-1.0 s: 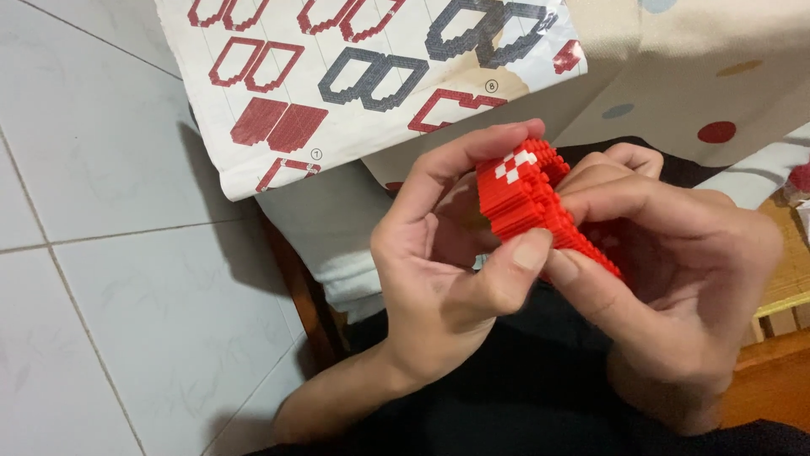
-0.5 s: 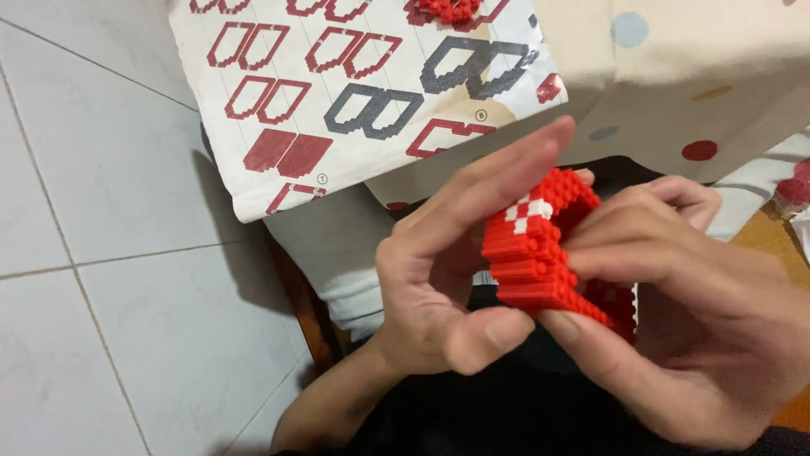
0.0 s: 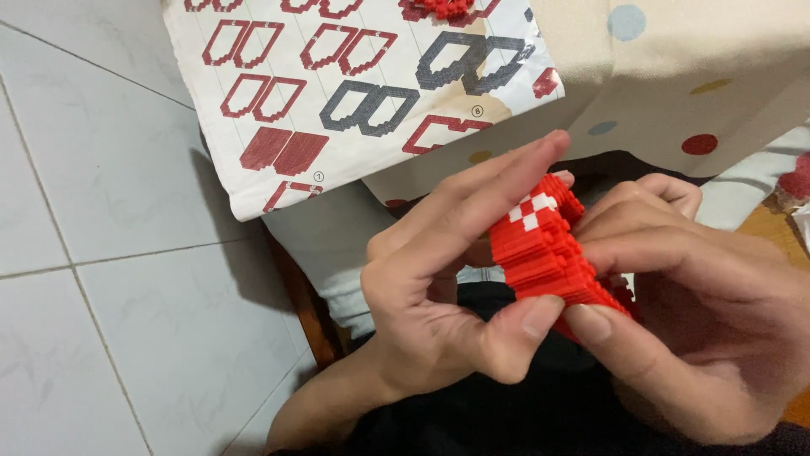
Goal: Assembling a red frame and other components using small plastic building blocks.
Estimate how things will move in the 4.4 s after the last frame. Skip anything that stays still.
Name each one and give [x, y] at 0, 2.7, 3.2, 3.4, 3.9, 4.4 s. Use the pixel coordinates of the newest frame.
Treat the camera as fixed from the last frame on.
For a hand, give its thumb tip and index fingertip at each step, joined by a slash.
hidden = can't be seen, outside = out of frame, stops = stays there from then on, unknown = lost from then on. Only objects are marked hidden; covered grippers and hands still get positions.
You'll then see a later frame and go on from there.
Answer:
shallow red block tray with white marks: [544, 253] [536, 322] [531, 320] [527, 318] [538, 267] [550, 203]
left hand: [551, 313]/[547, 157] [530, 381]/[559, 286] [529, 378]/[558, 283] [527, 374]/[557, 281] [555, 346]/[567, 178] [581, 274]/[574, 93]

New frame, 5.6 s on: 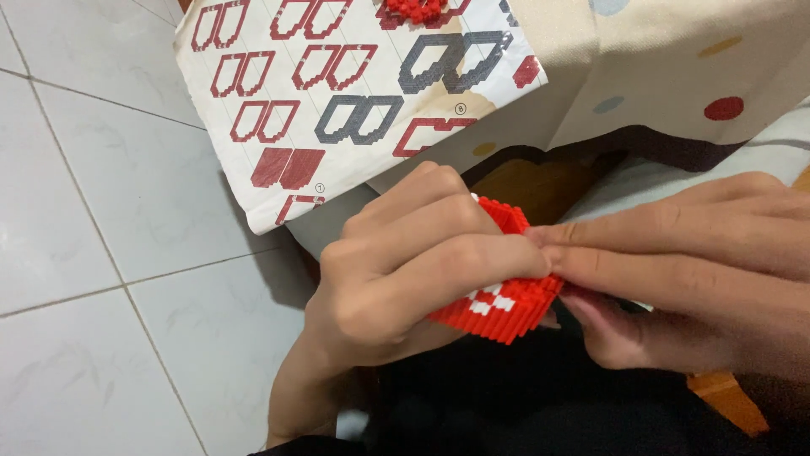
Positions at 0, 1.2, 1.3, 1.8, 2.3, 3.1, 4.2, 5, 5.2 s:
shallow red block tray with white marks: [500, 289] [501, 289] [501, 288] [510, 292] [499, 255] [486, 270] [528, 259] [526, 252] [525, 252]
left hand: [553, 279]/[549, 265] [551, 276]/[545, 257] [550, 271]/[545, 252] [548, 265]/[556, 250] [548, 289]/[546, 271] [536, 298]/[542, 288] [541, 304]/[491, 284] [544, 292]/[524, 271] [547, 289]/[526, 269]
right hand: [571, 299]/[553, 273] [567, 299]/[553, 262] [565, 296]/[551, 265] [564, 281]/[562, 252] [559, 311]/[552, 285] [597, 294]/[575, 269] [548, 342]/[557, 142] [547, 341]/[563, 154] [541, 339]/[574, 168]

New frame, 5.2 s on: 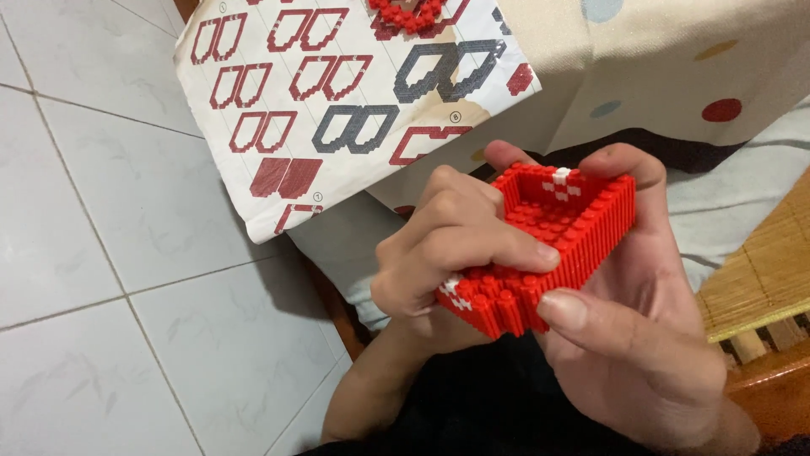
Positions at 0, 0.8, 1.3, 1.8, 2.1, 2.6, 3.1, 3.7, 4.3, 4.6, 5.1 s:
shallow red block tray with white marks: [538, 241] [534, 240] [491, 259] [479, 261] [484, 271] [487, 292] [493, 290] [463, 237] [516, 102] [520, 104] [524, 97]
left hand: [559, 277]/[539, 256] [559, 277]/[538, 257] [549, 287]/[518, 239] [536, 284]/[514, 231] [500, 271]/[512, 248] [501, 296]/[508, 273] [487, 294]/[511, 269] [509, 281]/[444, 91] [545, 164]/outside [547, 164]/outside [550, 153]/outside
right hand: [554, 324]/[587, 159] [555, 312]/[586, 167] [555, 314]/[550, 195] [560, 255]/[541, 242] [559, 269]/[533, 255] [549, 293]/[561, 258] [567, 294]/[606, 267] [542, 266]/[579, 102] [561, 96]/[682, 15] [566, 93]/[742, 30] [581, 72]/[762, 29]

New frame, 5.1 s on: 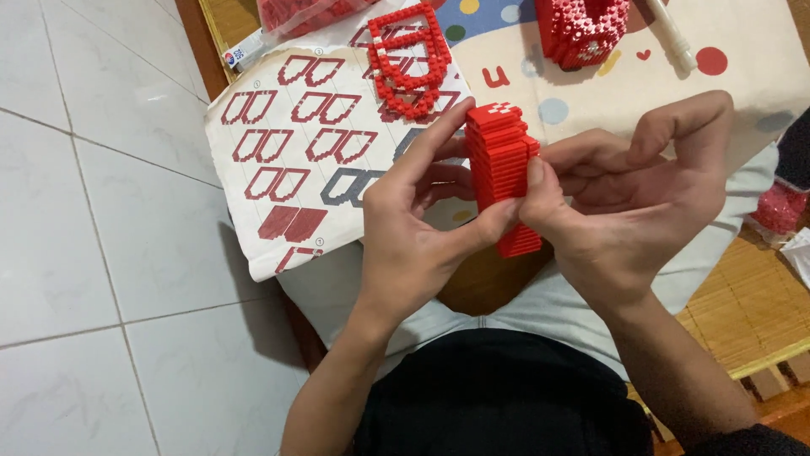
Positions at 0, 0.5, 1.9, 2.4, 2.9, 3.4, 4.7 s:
shallow red block tray with white marks: [500, 177] [492, 174] [481, 184] [472, 180] [488, 228] [513, 241] [519, 211]
red block frame with white marks: [530, 171] [520, 165] [512, 180] [500, 175] [519, 233] [538, 246] [553, 214]
left hand: [519, 217]/[471, 103] [519, 219]/[464, 100] [507, 212]/[444, 121] [490, 205]/[432, 111] [491, 269]/[483, 147] [512, 271]/[506, 155] [520, 231]/[497, 138]
right hand: [539, 163]/[642, 147] [531, 175]/[625, 145] [523, 203]/[599, 153] [523, 213]/[569, 130] [521, 206]/[528, 184] [524, 213]/[526, 150] [546, 181]/[541, 133]

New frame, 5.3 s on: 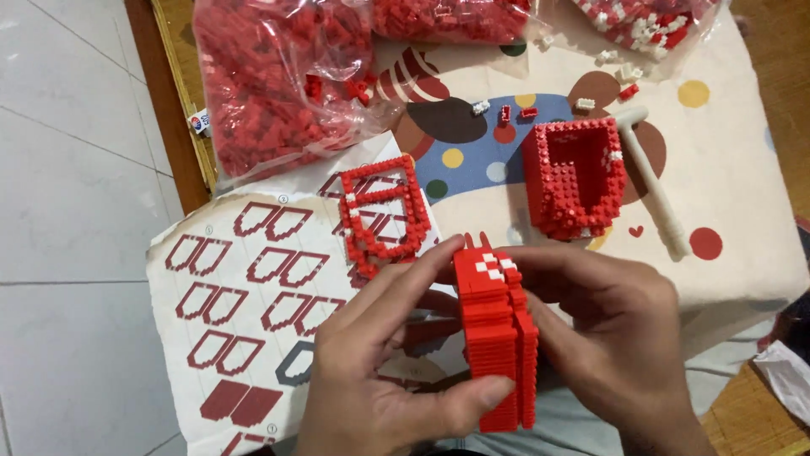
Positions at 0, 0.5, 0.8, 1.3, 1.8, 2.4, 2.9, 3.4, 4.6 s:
shallow red block tray with white marks: [491, 336] [484, 327] [489, 321] [460, 323] [482, 239] [476, 228] stops
red block frame with white marks: [525, 339] [519, 328] [528, 333] [586, 318] [687, 333] [567, 287] [551, 316] [550, 339] [546, 354]
left hand: [500, 393]/[463, 249] [518, 364]/[465, 249] [516, 362]/[467, 251] [487, 372]/[431, 254] [515, 273]/[460, 228] [507, 312]/[506, 282] [476, 306]/[488, 296] [494, 331]/[494, 324] [506, 331]/[507, 336]
right hand: [504, 314]/[495, 253] [503, 297]/[491, 270] [508, 302]/[493, 274] [542, 298]/[527, 263] [633, 280]/[625, 250] [593, 273]/[612, 236] [588, 292]/[602, 251] [571, 351]/[573, 287] [531, 370]/[521, 339]

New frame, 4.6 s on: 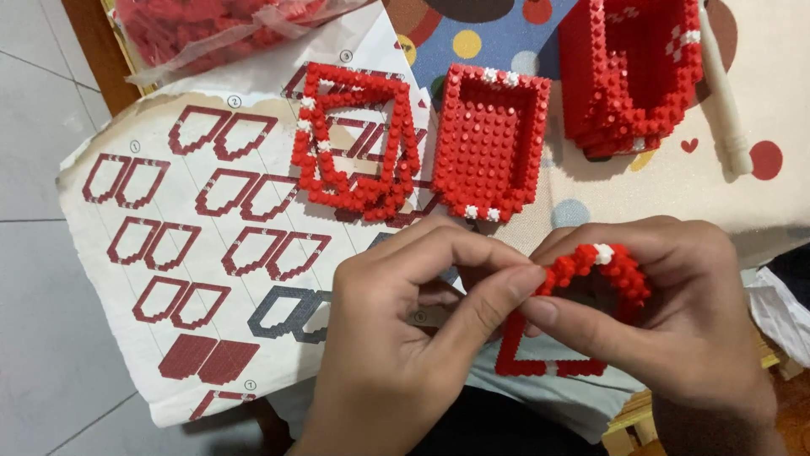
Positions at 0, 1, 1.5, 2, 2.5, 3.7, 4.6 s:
red block frame with white marks: [572, 310] [569, 307] [563, 302] [553, 350] [566, 274] [659, 223] [701, 318]
small white plastic hammer: [719, 89] [719, 89] [719, 89] [719, 89] [719, 89] [774, 60] outside
left hand: [534, 286]/[531, 289] [533, 278]/[524, 283] [528, 274]/[516, 279] [531, 308]/[524, 299] [664, 333]/[609, 216] [701, 270]/[704, 182] [756, 399]/[800, 310]
right hand: [540, 320]/[531, 282] [553, 312]/[540, 275] [548, 307]/[535, 272] [559, 343]/[525, 321] [647, 265]/[628, 226] [770, 122]/[801, 127] [704, 343]/[732, 307]

